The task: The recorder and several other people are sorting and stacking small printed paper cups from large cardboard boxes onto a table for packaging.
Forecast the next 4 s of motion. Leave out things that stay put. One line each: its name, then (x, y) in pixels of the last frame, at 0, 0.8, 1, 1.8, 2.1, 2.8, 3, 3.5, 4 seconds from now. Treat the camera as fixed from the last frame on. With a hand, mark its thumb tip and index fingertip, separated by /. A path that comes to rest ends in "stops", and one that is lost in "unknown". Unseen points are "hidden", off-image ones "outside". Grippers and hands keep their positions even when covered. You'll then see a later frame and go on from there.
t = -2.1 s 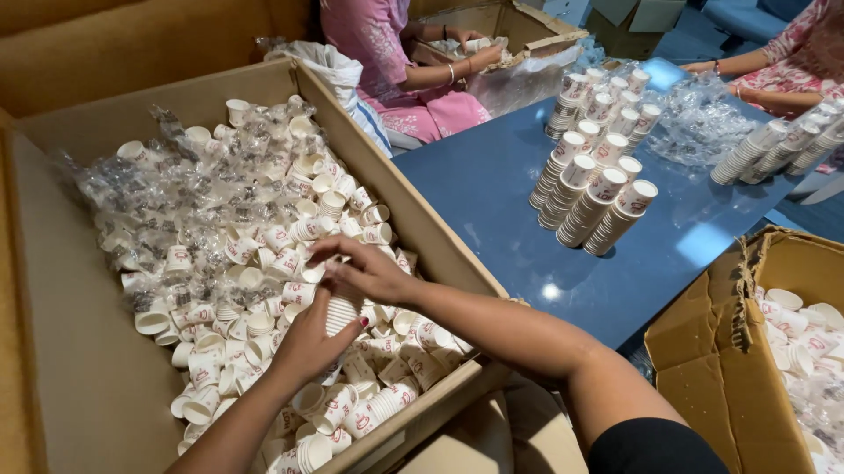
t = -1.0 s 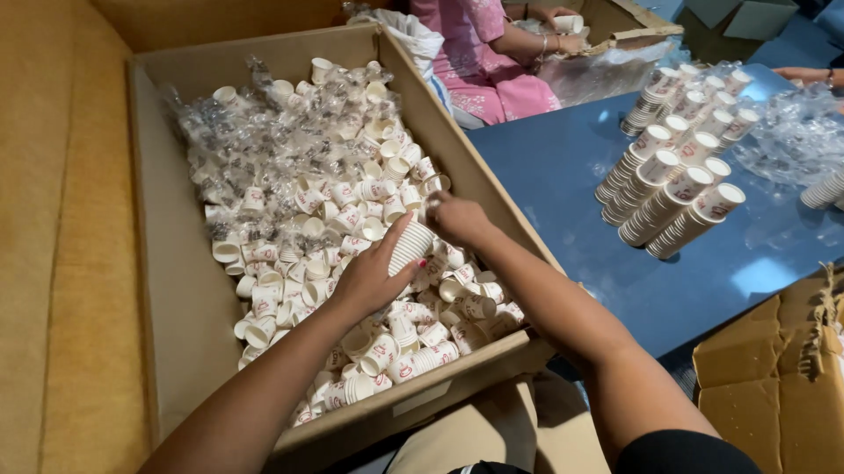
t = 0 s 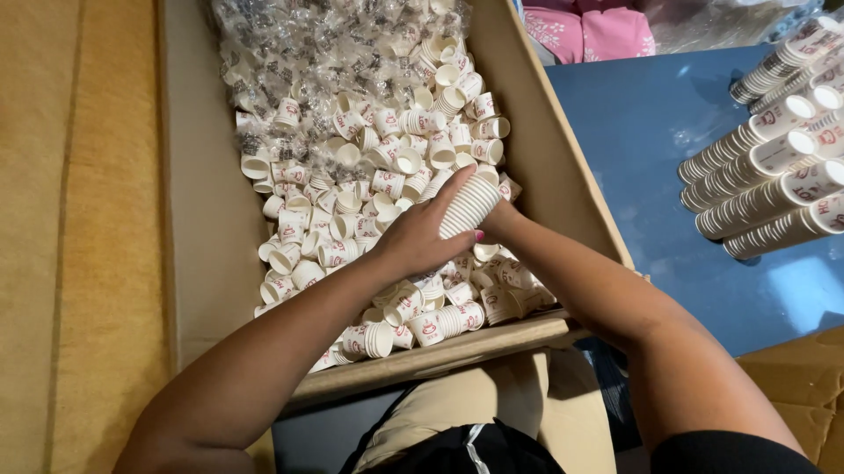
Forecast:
tall stack of printed paper cups: (463, 212) (453, 216) (451, 211) (465, 230) (447, 209) (471, 232) (498, 264) (466, 238) (450, 244)
left hand: (475, 239)/(471, 161) (456, 240)/(442, 163) (460, 235)/(441, 160) (469, 256)/(478, 181) (454, 233)/(445, 157) (470, 249)/(455, 177) (483, 277)/(489, 201) (465, 254)/(458, 186) (461, 240)/(443, 195)
right hand: (456, 222)/(442, 207) (453, 162)/(441, 156) (473, 137)/(443, 131) (495, 182)/(505, 161) (473, 147)/(486, 132) (467, 159)/(458, 141) (472, 200)/(472, 170) (485, 163)/(502, 146) (448, 190)/(437, 167)

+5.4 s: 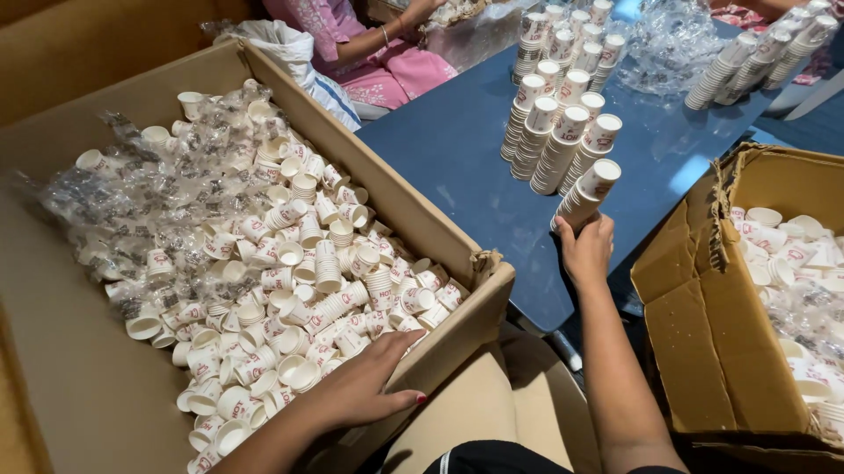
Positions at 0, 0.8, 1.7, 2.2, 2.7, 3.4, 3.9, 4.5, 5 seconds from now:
tall stack of printed paper cups: (583, 199) (578, 170) (588, 166) stops
few nested printed paper cups: hidden hidden hidden hidden (415, 276) (618, 127) (439, 263) (401, 295) (409, 293)
white paper cup with red print: hidden hidden hidden hidden hidden (394, 332) (370, 325) (380, 336) (379, 338)
left hand: (419, 398)/(419, 328) (412, 400)/(418, 335) (419, 397)/(397, 383) (417, 396)/(392, 354) (383, 371)/(381, 315) (366, 373)/(374, 339) (389, 326)/(390, 313) (378, 309)/(396, 299) (373, 310)/(394, 307)
right hand: (556, 220)/(588, 208) (541, 201)/(576, 201) (331, 412)/(280, 430) (383, 313)/(372, 293) (419, 301)/(415, 268) (640, 113)/(618, 119) (457, 248)/(434, 240) (401, 326)/(398, 276) (414, 320)/(405, 279)

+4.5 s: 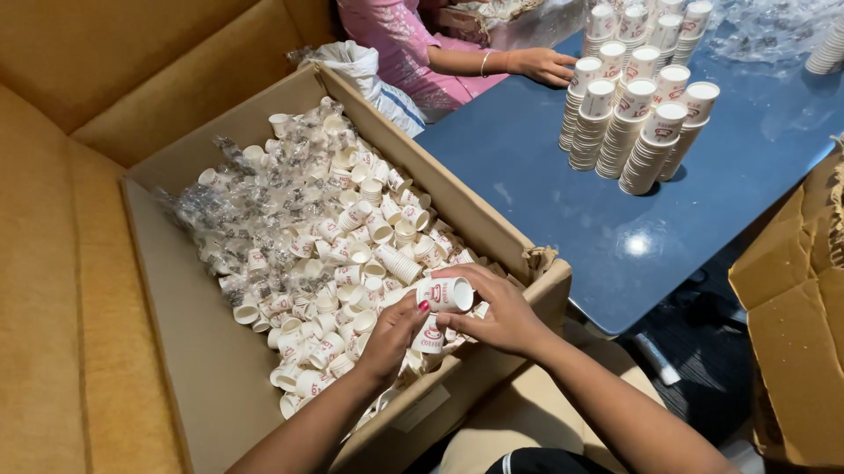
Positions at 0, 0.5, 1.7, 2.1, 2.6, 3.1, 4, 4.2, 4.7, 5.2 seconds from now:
tall stack of printed paper cups: (686, 132) (686, 132) (686, 132) (686, 132) (686, 132) (686, 132) (686, 132) (707, 115) (714, 122) (668, 149)
few nested printed paper cups: (444, 295) (452, 294) (453, 332) (544, 221) (661, 103) (658, 124) hidden hidden hidden hidden
left hand: (425, 308)/(443, 300) (421, 310)/(442, 308) (479, 358)/(455, 280) (490, 382)/(467, 298) (476, 407)/(485, 320) (475, 403)/(485, 316) (469, 385)/(479, 353) (472, 385)/(482, 355) (469, 376)/(483, 328) (432, 325)/(421, 275)
right hand: (440, 322)/(438, 277) (452, 317)/(445, 280) (470, 373)/(453, 314) (546, 237)/(553, 198) (652, 125)/(675, 82) (637, 140)/(671, 101) (701, 143)/(729, 121) (693, 152)/(733, 114) (683, 153)/(726, 140) (674, 198)/(728, 175)

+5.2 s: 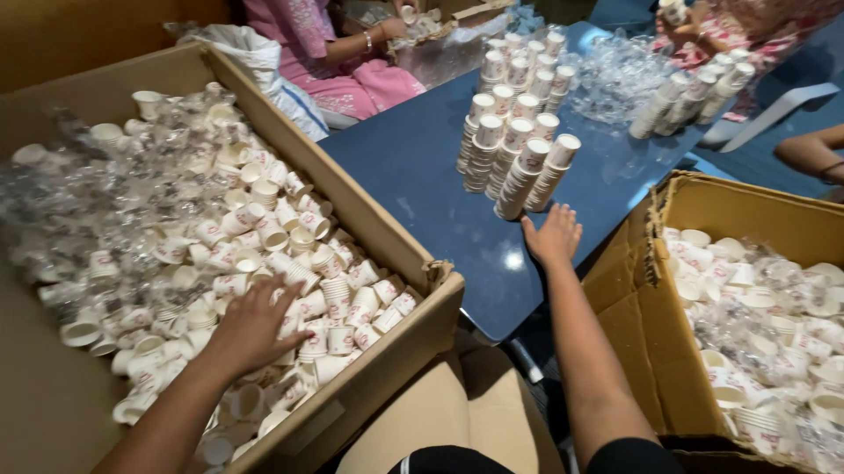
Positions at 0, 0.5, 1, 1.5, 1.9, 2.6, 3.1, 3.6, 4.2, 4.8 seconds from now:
short stack of printed paper cups: hidden hidden (226, 327) (242, 337) (207, 305) (190, 279) (212, 291) (228, 297) (215, 297) (227, 303)
white paper cup with red print: hidden hidden hidden hidden hidden hidden hidden hidden (259, 264) (238, 256)
left hand: (309, 337)/(299, 284) (169, 412)/(166, 366) (239, 344)/(220, 296) (255, 353)/(224, 317) (230, 319)/(206, 289) (216, 288)/(184, 266) (236, 303)/(215, 267) (240, 291)/(244, 284) (238, 304)/(229, 285) (260, 310)/(232, 292)
right hand: (524, 218)/(560, 203) (446, 283)/(460, 270) (261, 342)/(241, 321) (252, 328)/(232, 307) (261, 281)/(267, 253) (264, 225)/(262, 202) (225, 256)/(206, 242) (310, 322)/(295, 304) (282, 281)/(269, 249) (242, 257)/(237, 231)

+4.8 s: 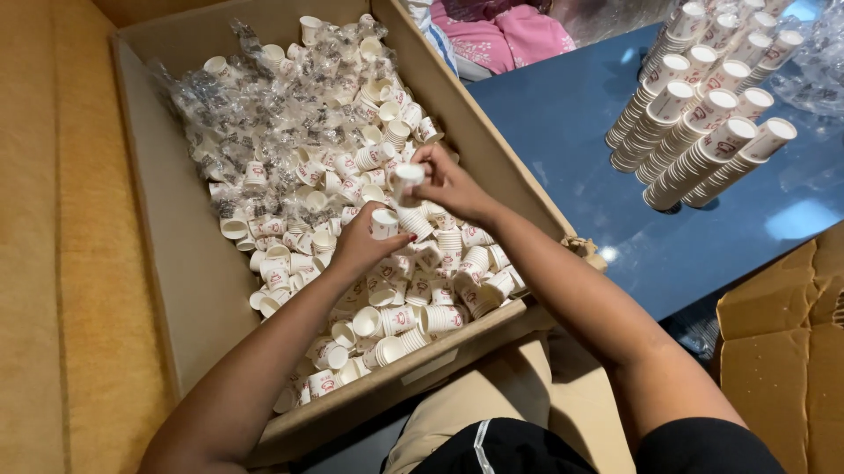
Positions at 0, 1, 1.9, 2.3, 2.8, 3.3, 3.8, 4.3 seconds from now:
short stack of printed paper cups: (385, 225) (395, 224) (379, 228) (386, 242) (383, 226) (390, 222) (381, 216) (374, 200)
left hand: (412, 239)/(389, 216) (412, 244)/(408, 213) (390, 245)/(379, 209) (399, 264)/(379, 215) (390, 243)/(381, 214) (400, 239)/(395, 210) (400, 237)/(374, 193) (398, 233)/(370, 174)
right hand: (413, 185)/(412, 158) (429, 265)/(419, 267) (410, 229)/(391, 193) (405, 255)/(383, 217) (405, 237)/(380, 205) (442, 247)/(436, 245) (423, 181)/(427, 160) (360, 211)/(358, 185)

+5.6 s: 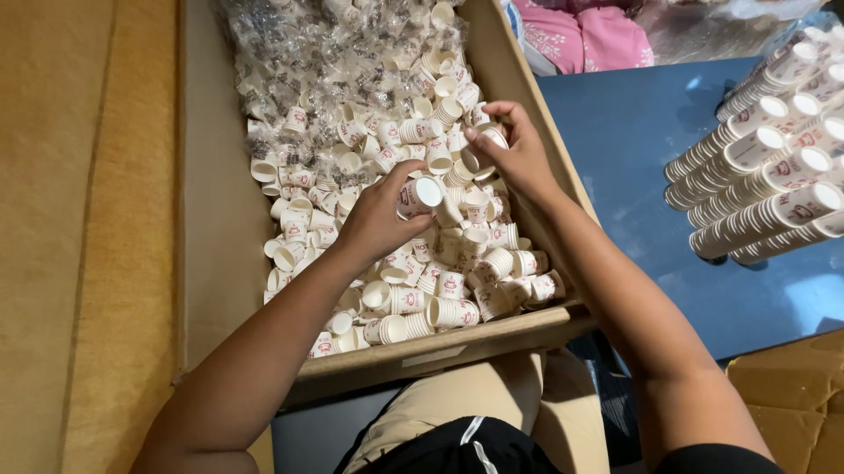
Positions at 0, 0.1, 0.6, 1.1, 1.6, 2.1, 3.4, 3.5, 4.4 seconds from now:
short stack of printed paper cups: (418, 198) (420, 194) (422, 196) (424, 204) (426, 198) (427, 195) (437, 202) (439, 207) (476, 245)
white paper cup with red print: (485, 141) (470, 149) (452, 180) hidden hidden hidden hidden hidden hidden
left hand: (430, 220)/(423, 165) (427, 222)/(422, 156) (434, 215)/(423, 160) (433, 231)/(424, 189) (441, 219)/(431, 185) (433, 218)/(426, 171) (447, 225)/(440, 182) (450, 229)/(443, 187) (485, 271)/(486, 224)
right hand: (456, 152)/(472, 124) (454, 155)/(458, 130) (459, 162)/(429, 175) (434, 179)/(417, 183) (472, 250)/(467, 232) (476, 147)/(481, 134) (467, 255)/(454, 233) (459, 251)/(456, 241) (459, 266)/(451, 258)

